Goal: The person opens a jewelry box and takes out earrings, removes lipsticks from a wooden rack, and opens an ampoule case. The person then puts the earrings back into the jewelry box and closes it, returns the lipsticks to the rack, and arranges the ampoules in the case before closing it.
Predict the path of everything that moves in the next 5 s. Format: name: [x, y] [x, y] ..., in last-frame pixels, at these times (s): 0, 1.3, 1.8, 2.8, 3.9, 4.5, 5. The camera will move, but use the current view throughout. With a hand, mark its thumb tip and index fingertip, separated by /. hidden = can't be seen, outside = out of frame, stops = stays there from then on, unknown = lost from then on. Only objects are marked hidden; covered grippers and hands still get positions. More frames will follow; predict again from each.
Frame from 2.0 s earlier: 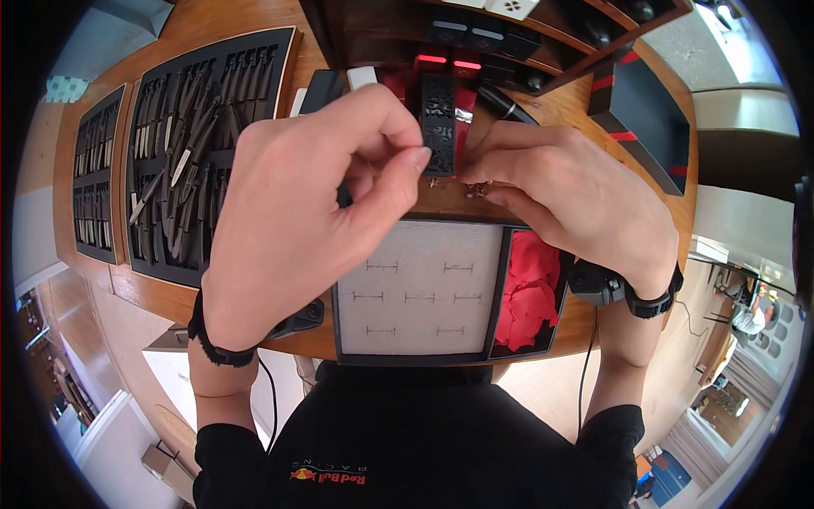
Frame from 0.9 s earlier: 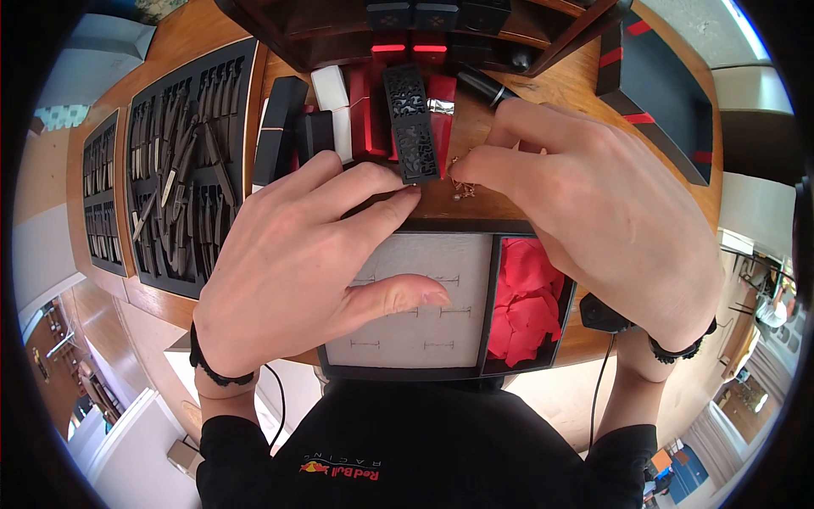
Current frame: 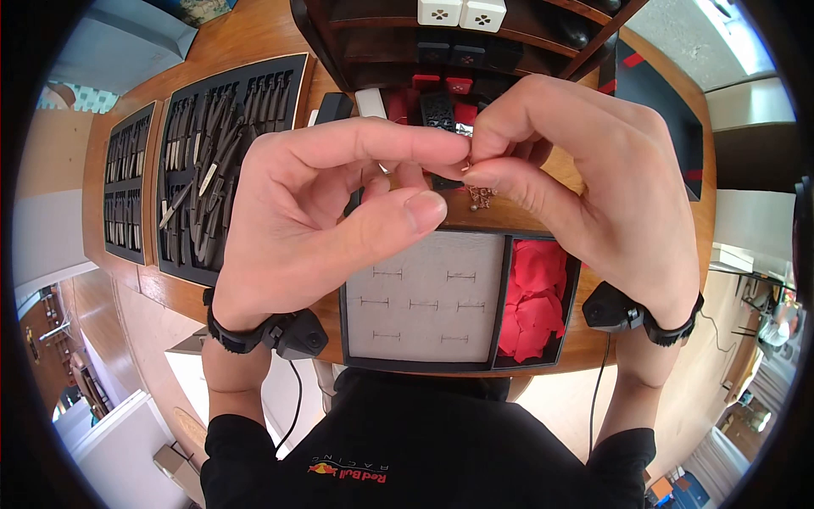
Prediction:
gold cross-shaped stud earring: [466, 165] [379, 279] [372, 273] hidden [369, 268] stops
left hand: [426, 217]/[443, 154] [366, 288]/[369, 267] [358, 287]/[361, 267] [350, 309]/[365, 273] [384, 138]/[353, 165] [399, 203]/[361, 215] [401, 201]/[361, 213]
right hand: [478, 180]/[495, 153] [507, 243]/[517, 225] [498, 251]/[505, 228] [498, 258]/[504, 237] [539, 185]/[527, 163] [489, 197]/[491, 175] [494, 189]/[491, 174]

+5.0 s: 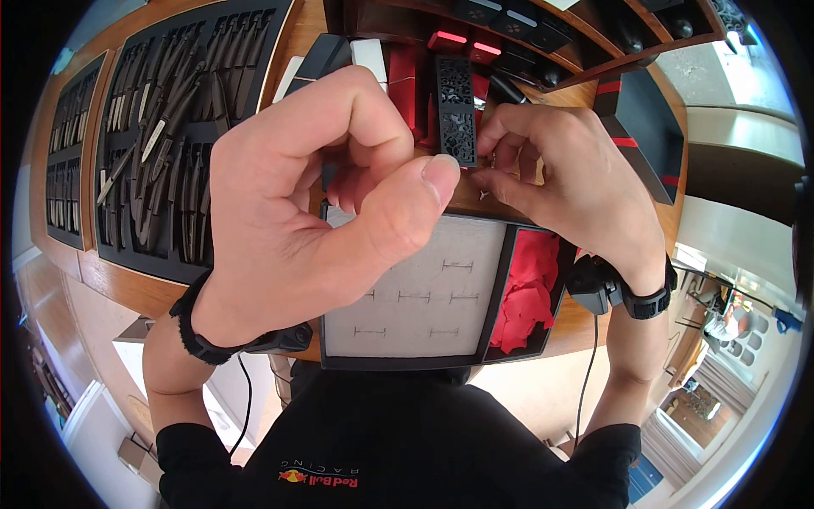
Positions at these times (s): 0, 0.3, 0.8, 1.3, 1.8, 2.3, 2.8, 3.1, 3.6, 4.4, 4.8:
gold cross-shaped stud earring: hidden [477, 162] [499, 247] [499, 261] [498, 272] [392, 273] [388, 270] [393, 266] stops
left hand: [430, 183]/[376, 195] [430, 188]/[378, 197] [463, 271]/[464, 232] [459, 272]/[470, 249] [467, 277]/[483, 248] [357, 284]/[378, 265] [344, 282]/[364, 265] [353, 281]/[371, 260] [354, 293]/[370, 270] [381, 248]/[375, 231] [476, 112]/[412, 136]
right hand: [496, 172]/[494, 156] [496, 167]/[492, 152] [518, 237]/[512, 226] [502, 257]/[499, 236] [502, 270]/[498, 250] [521, 257]/[525, 236] [513, 256]/[522, 241] [508, 274]/[520, 255] [512, 294]/[528, 272] [586, 242]/[590, 226] [564, 176]/[566, 165]

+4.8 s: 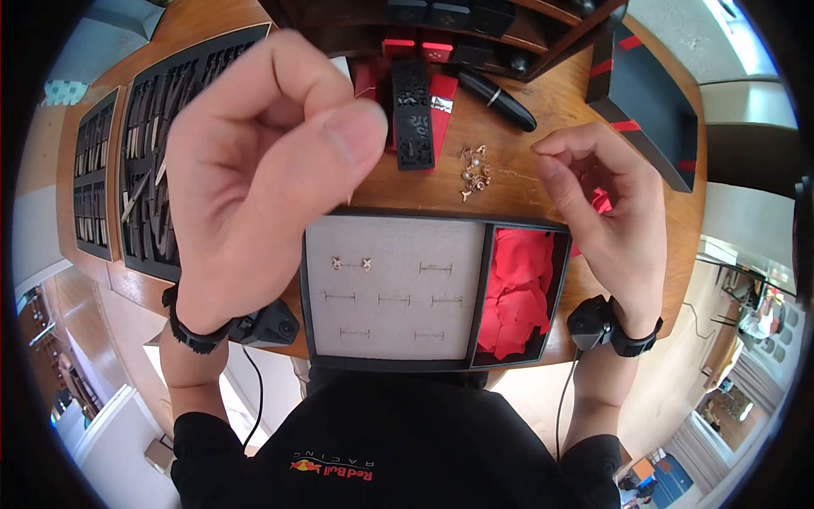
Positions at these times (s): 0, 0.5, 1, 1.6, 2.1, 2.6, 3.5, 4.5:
round gold-rimmed pearl earring: hidden [484, 175] [468, 254] [461, 249] [459, 246] [456, 250] [460, 267] hidden
left hand: [349, 117]/[324, 148] [375, 241]/[330, 232] [420, 261]/[422, 242] [416, 252]/[424, 236] [424, 263]/[424, 248] [426, 264]/[419, 240] [424, 273]/[433, 250] [418, 346]/[428, 340]
right hand: [545, 167]/[546, 154] [512, 178]/[510, 164] [466, 258]/[470, 240] [459, 261]/[467, 244] [458, 251]/[464, 235] [457, 258]/[462, 243] [451, 271]/[462, 250] [461, 233]/[482, 223]

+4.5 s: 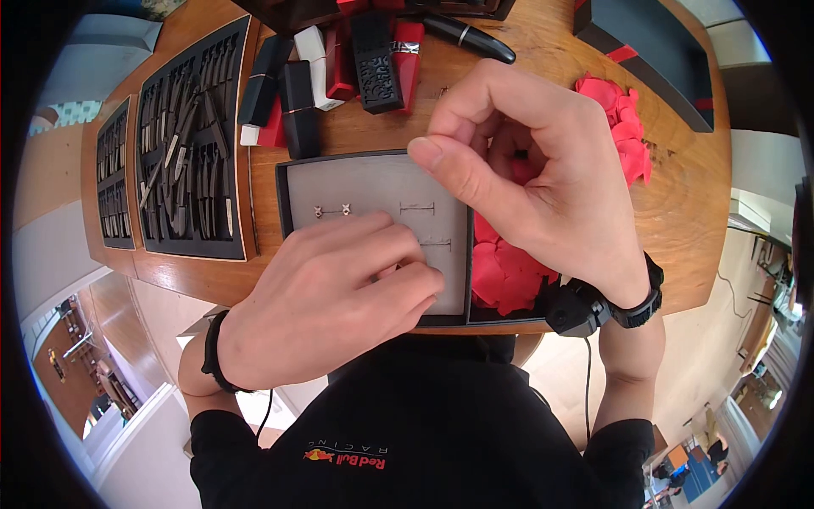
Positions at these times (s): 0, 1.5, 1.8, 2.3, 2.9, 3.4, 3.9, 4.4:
small gold and pearl stud earring: hidden hidden hidden [454, 96] [406, 168] [409, 169] [412, 169] [412, 190]
left hand: [410, 301]/[416, 291] [359, 168]/[338, 141] [254, 55]/[234, 94] [251, 72]/[235, 111] [396, 196]/[378, 158] [392, 184]/[385, 159] [387, 186]/[382, 151] [385, 201]/[382, 178]
right hand: [421, 156]/[444, 144] [508, 81]/[509, 75] [504, 103]/[490, 82] [482, 81]/[460, 68] [424, 165]/[415, 130] [422, 170]/[410, 133] [407, 167]/[436, 128] [440, 135]/[453, 105]

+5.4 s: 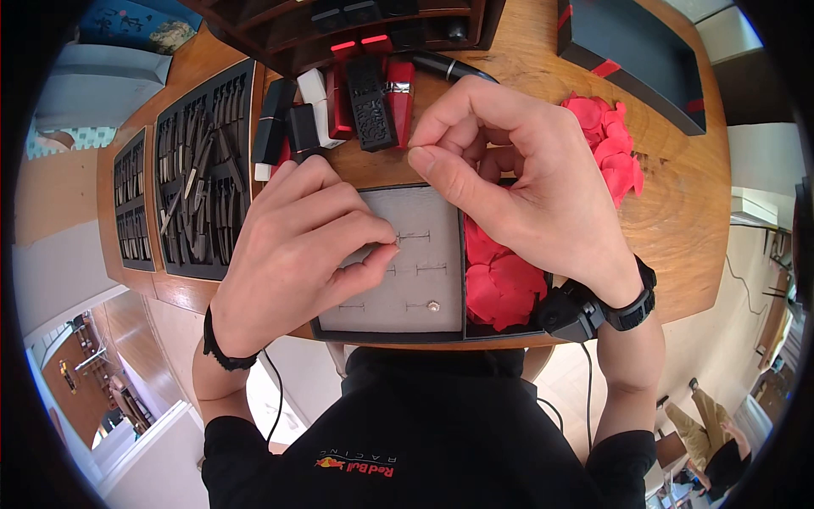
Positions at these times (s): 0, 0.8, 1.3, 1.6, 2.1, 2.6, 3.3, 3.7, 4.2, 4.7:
tiny thin gold stud earring: hidden hidden hidden hidden hidden [442, 134] [413, 194] [415, 185] [417, 190] [402, 211]
left hand: [374, 250]/[377, 238] [369, 286]/[392, 244] [360, 239]/[356, 193] [320, 127]/[296, 153] [331, 179]/[302, 196] [341, 180]/[310, 194] [398, 218]/[383, 187] [387, 205]/[390, 186] [391, 213]/[390, 196] [382, 219]/[377, 208]
right hand: [420, 161]/[426, 148] [418, 164]/[422, 152] [451, 126]/[450, 115] [492, 120]/[484, 104] [452, 128]/[446, 112] [458, 129]/[455, 120] [415, 201]/[419, 177] [424, 199]/[424, 172] [419, 215]/[424, 178] [418, 227]/[414, 188]

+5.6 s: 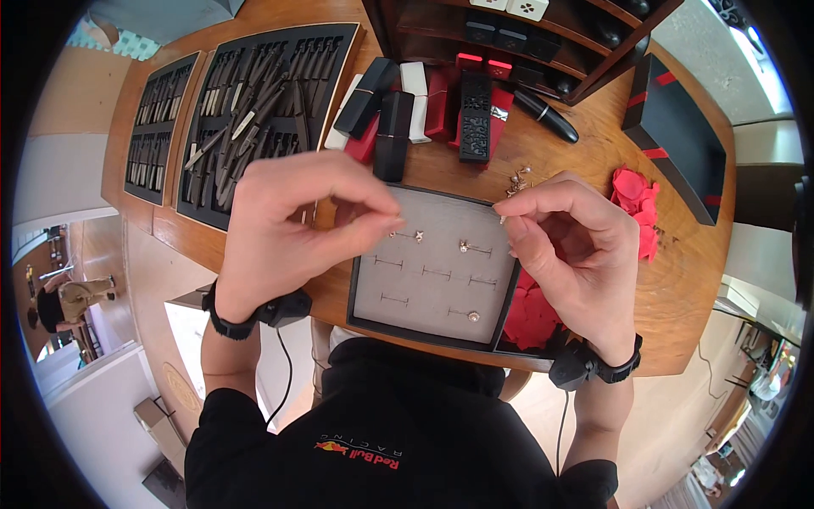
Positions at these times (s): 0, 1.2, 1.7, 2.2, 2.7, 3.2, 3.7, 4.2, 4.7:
tiny thin gold stud earring: [403, 219] [377, 259] [385, 262] [378, 262] [382, 255] hidden hidden hidden hidden
left hand: [382, 228]/[382, 213] [358, 271]/[358, 253] [371, 273]/[366, 259] [357, 270]/[357, 261] [361, 263]/[360, 253] [354, 272]/[364, 260] [353, 269]/[363, 253] [347, 253]/[356, 246] [354, 273]/[357, 265]
right hand: [511, 226]/[502, 208] [510, 229]/[502, 212] [510, 234]/[498, 215] [509, 232]/[500, 215] [509, 237]/[497, 218] [509, 238]/[498, 220] stops

